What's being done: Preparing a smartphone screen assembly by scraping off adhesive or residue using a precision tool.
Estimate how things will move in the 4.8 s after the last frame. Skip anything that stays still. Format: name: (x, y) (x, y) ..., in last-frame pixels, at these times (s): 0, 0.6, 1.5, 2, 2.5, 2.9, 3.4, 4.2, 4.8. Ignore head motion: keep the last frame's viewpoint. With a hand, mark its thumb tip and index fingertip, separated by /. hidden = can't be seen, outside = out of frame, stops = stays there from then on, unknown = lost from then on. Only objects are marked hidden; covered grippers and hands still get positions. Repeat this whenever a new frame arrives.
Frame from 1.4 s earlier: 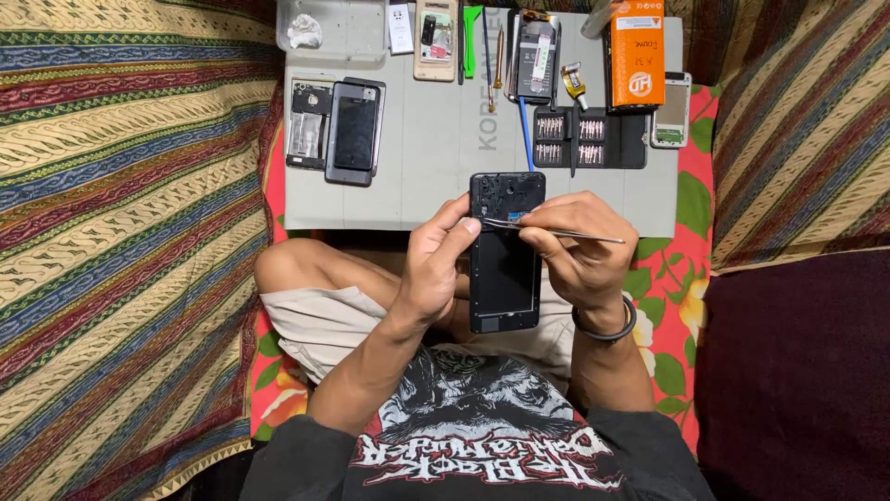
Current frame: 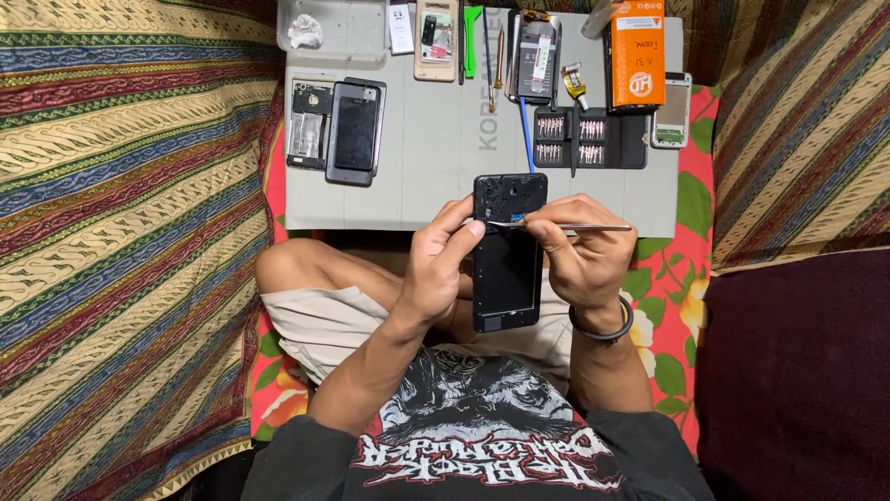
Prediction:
black smartphone with exposed back: (508, 253) (508, 253) (486, 278) stops
left hand: (480, 228)/(490, 193) (481, 229)/(490, 195) (480, 227)/(502, 206) (482, 222)/(507, 201) stops

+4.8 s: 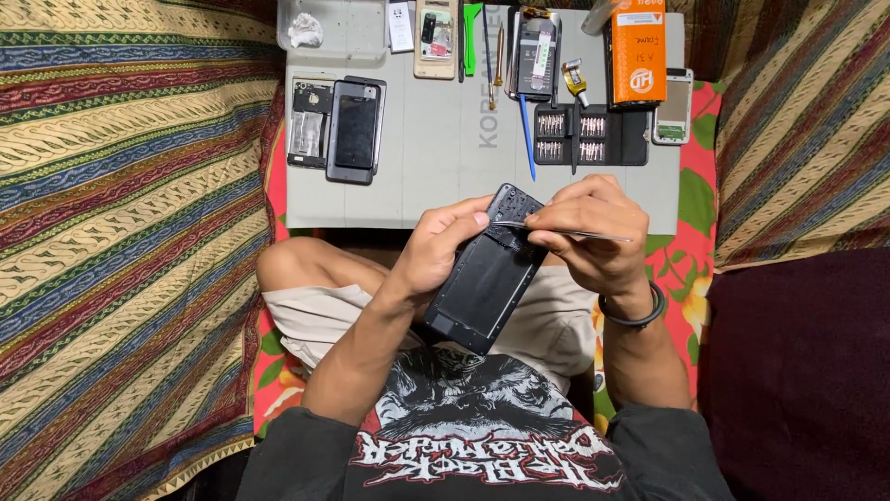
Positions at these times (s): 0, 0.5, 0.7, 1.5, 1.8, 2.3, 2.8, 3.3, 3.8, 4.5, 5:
black smartphone with exposed back: (487, 270) (489, 270) (489, 269) (488, 267) (489, 264) (493, 256) (461, 178) (445, 166) stops
curved metal tweezers: (563, 231) (564, 230) (564, 230) (569, 226) (572, 219) (588, 213) (574, 185) (585, 181) (582, 178) (591, 172) (579, 171)
left hand: (482, 221)/(506, 199) (483, 221)/(507, 200) (482, 219)/(506, 198) (481, 219)/(504, 198) (477, 217)/(499, 193) (471, 210)/(491, 185) (438, 157)/(440, 150) (424, 144)/(420, 136) (433, 148)/(424, 136) (431, 148)/(423, 137) (477, 146)/(474, 127)
right hand: (529, 226)/(531, 226) (529, 224)/(529, 224) (529, 224)/(529, 224) (533, 221)/(532, 220) (538, 215)/(539, 214) (557, 204)/(555, 201) (549, 174)/(547, 177) (564, 171)/(559, 173) (564, 168)/(556, 169) (571, 161)/(561, 163) (559, 163)/(552, 164)

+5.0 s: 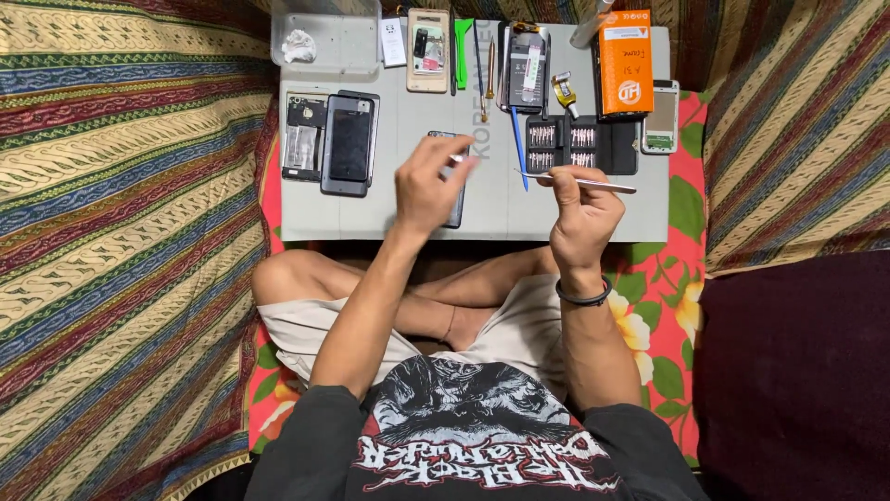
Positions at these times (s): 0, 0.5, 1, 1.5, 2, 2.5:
curved metal tweezers: (577, 181) (557, 179) (515, 167) (525, 172) (465, 194) (463, 193)
left hand: (476, 156)/(473, 137) (495, 182)/(496, 187) (424, 112)/(415, 128) (396, 92)/(376, 64) (439, 177)/(410, 148) (433, 160)/(415, 154)
right hand: (557, 172)/(550, 173) (537, 172)/(530, 179) (509, 163)/(504, 170) (513, 167)/(507, 171) (444, 209)/(447, 194) (429, 232)/(449, 195)

